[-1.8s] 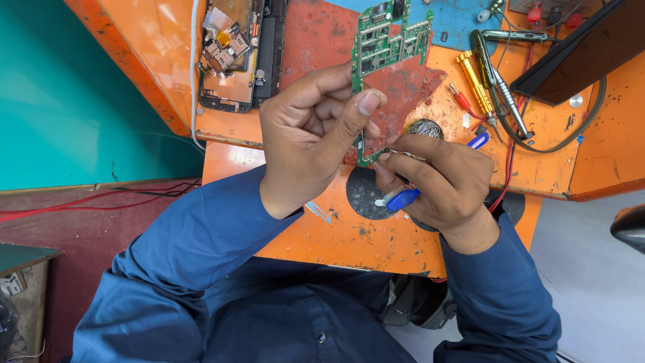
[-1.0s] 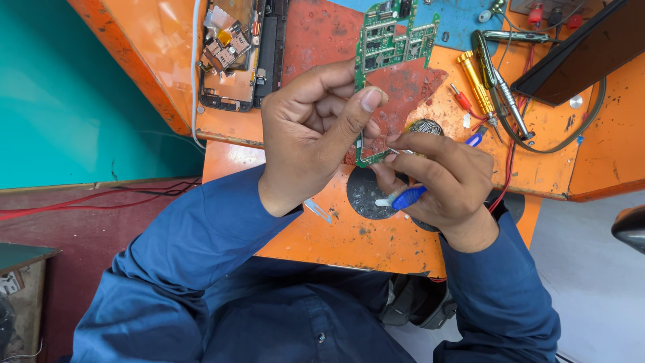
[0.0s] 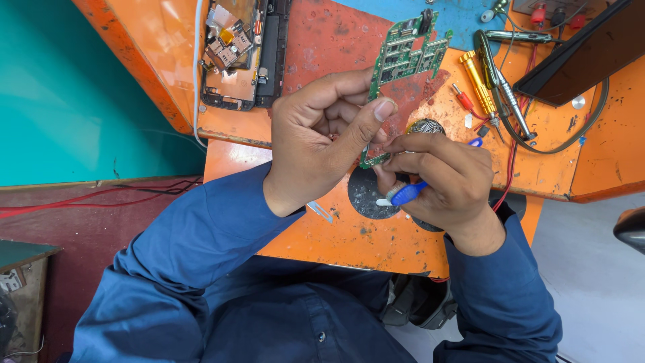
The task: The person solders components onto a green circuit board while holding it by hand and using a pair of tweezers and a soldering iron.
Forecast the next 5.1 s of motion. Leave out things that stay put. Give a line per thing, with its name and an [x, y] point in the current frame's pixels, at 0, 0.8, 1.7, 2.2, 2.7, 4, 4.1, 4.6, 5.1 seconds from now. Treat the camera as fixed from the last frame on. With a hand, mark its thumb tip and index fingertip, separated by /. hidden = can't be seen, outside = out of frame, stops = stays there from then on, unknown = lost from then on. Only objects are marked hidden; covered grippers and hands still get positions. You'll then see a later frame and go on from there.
green circuit board: [401, 63] [402, 60] [413, 28] [413, 28] [417, 32] [424, 41] [425, 42] [424, 45] [418, 41]
blue and white toothbrush: [433, 175] [432, 173] [431, 177] [448, 181] [442, 188] [441, 184] stops
right hand: [379, 164]/[395, 163] [378, 162]/[388, 160] [394, 150]/[412, 150] [385, 163]/[414, 165] [396, 155]/[410, 150] [387, 158]/[419, 151] [385, 158]/[417, 151] [398, 156]/[400, 156] [392, 153]/[411, 148]

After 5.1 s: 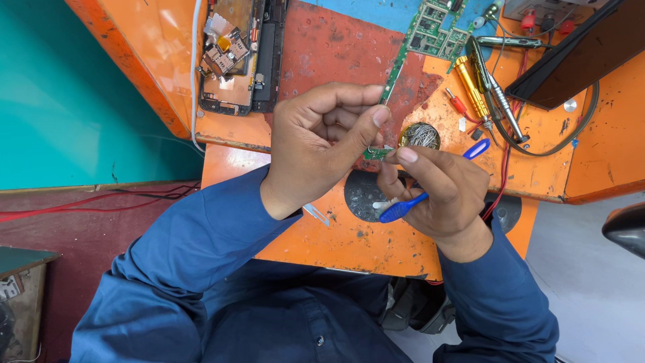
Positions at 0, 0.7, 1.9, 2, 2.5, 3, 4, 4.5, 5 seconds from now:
green circuit board: [415, 46] [417, 43] [374, 52] [376, 52] [380, 57] [398, 83] [373, 68] [368, 99] [378, 99]
blue and white toothbrush: [435, 185] [431, 185] [436, 178] [436, 176] [438, 184] [443, 187] [472, 188] [461, 224] [511, 197]
left hand: [379, 119]/[382, 94] [381, 117]/[383, 93] [395, 140]/[379, 90] [396, 140]/[380, 90] [396, 142]/[384, 92] [381, 134]/[392, 97] [377, 147]/[373, 112] [373, 166]/[358, 150] [389, 259]/[392, 234]
right hand: [390, 156]/[409, 151] [394, 159]/[426, 141] [385, 175]/[432, 154] [385, 175]/[433, 157] [381, 179]/[428, 173] [381, 181]/[424, 191] [369, 255]/[408, 237] [398, 279]/[412, 274] [482, 254]/[496, 247]

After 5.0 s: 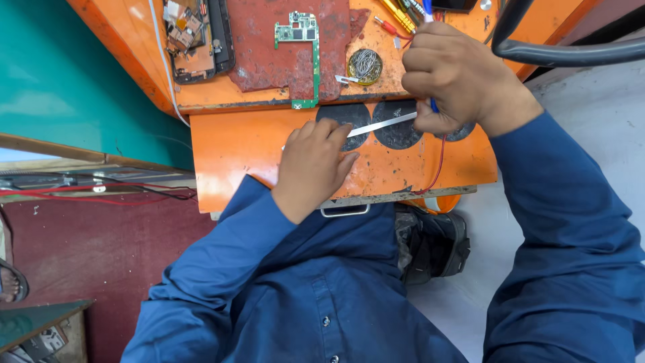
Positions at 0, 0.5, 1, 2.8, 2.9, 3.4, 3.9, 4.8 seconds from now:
blue and white toothbrush: [430, 55] [494, 15] [483, 6] stops
metal tweezers: [388, 123] [382, 127] [360, 111] hidden hidden hidden [324, 311] [278, 282]
black hot air gun with hose: [509, 48] [509, 48] [509, 48] [631, 255] [542, 176] [308, 228] [267, 248] [196, 235]
left hand: [358, 157]/[351, 132] [347, 146]/[342, 142] [344, 141]/[339, 109] [347, 262]/[358, 256] [360, 260]/[368, 256] [301, 327]/[324, 314] [289, 323]/[296, 294] [180, 230]/[165, 148]
right hand: [424, 108]/[427, 90] [456, 70]/[472, 63] [376, 115]/[380, 101] [616, 165]/[626, 135] [542, 196]/[544, 167] [300, 259]/[286, 243] [312, 296]/[304, 257] [204, 250]/[180, 197]

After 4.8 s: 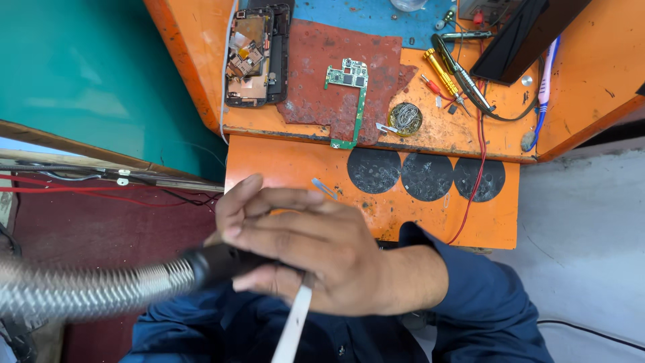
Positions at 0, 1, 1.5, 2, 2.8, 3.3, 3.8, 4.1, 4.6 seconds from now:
metal tweezers: [296, 318] [365, 181] [458, 166] [429, 173] [413, 152] [420, 144] [438, 123] [420, 155] [465, 179]
black hot air gun with hose: [232, 262] [285, 115] [276, 122] [280, 146] [277, 167] [275, 165] [273, 165] [273, 161] [264, 163]
coil of solder wire: [405, 116] [405, 116] [405, 116] [405, 116] [405, 116] [405, 116] [417, 103] stops
left hand: [227, 264]/[221, 172] [322, 140]/[311, 131] [326, 134]/[314, 128] [332, 157]/[320, 152] [324, 170]/[315, 158] [324, 167]/[313, 157] [324, 168]/[314, 158] [324, 165]/[313, 155] [316, 168]/[307, 157]
right hand: [248, 290]/[240, 238] [357, 161]/[348, 150] [425, 144]/[391, 150] [445, 169]/[401, 157] [403, 135]/[403, 109] [410, 124]/[412, 109] [431, 105]/[435, 100] [400, 147]/[402, 104] [448, 145]/[410, 143]

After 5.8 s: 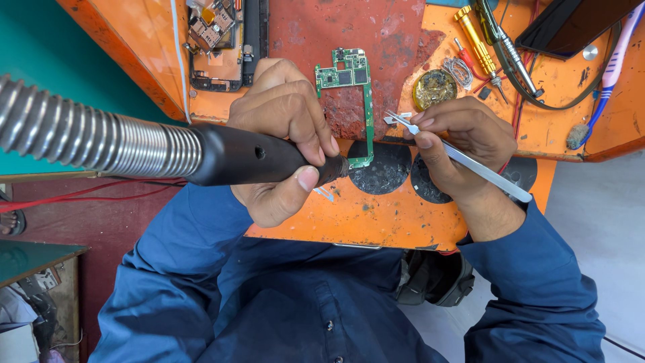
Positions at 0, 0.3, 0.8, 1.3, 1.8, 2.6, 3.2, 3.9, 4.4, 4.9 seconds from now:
metal tweezers: [459, 156] [458, 157] [460, 158] [459, 157] [456, 161] [411, 199] [416, 194] [464, 195] [460, 189] [461, 188]
black hot air gun with hose: [250, 156] [248, 158] [246, 152] [250, 151] [252, 149] [249, 149] [243, 144] [244, 146] stops
left hand: [314, 177]/[303, 157] [313, 179]/[302, 159] [313, 174]/[303, 155] [314, 172]/[302, 154] [313, 171]/[303, 154] [313, 172]/[303, 153] [311, 163]/[299, 147] stops
right hand: [421, 133]/[429, 125] [422, 133]/[431, 124] [422, 132]/[429, 123] [421, 131]/[430, 124] [417, 127]/[425, 125] [371, 169]/[373, 160] [369, 179]/[377, 148] [489, 217]/[418, 150] [469, 201]/[415, 147] [470, 199]/[415, 147]

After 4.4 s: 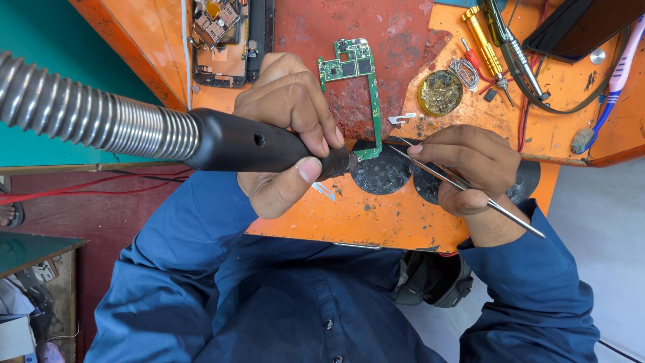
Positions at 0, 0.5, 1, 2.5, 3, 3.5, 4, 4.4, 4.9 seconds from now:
metal tweezers: [466, 190] [466, 188] [465, 187] [496, 125] [491, 128] [485, 135] [482, 136] [452, 184] [428, 198]
right hand: [475, 201]/[420, 146] [476, 200]/[420, 146] [474, 198]/[419, 146] [450, 102]/[459, 105] [451, 99]/[463, 105] [446, 102]/[463, 111] [445, 101]/[461, 110] [413, 146]/[429, 156] [383, 177]/[402, 183]

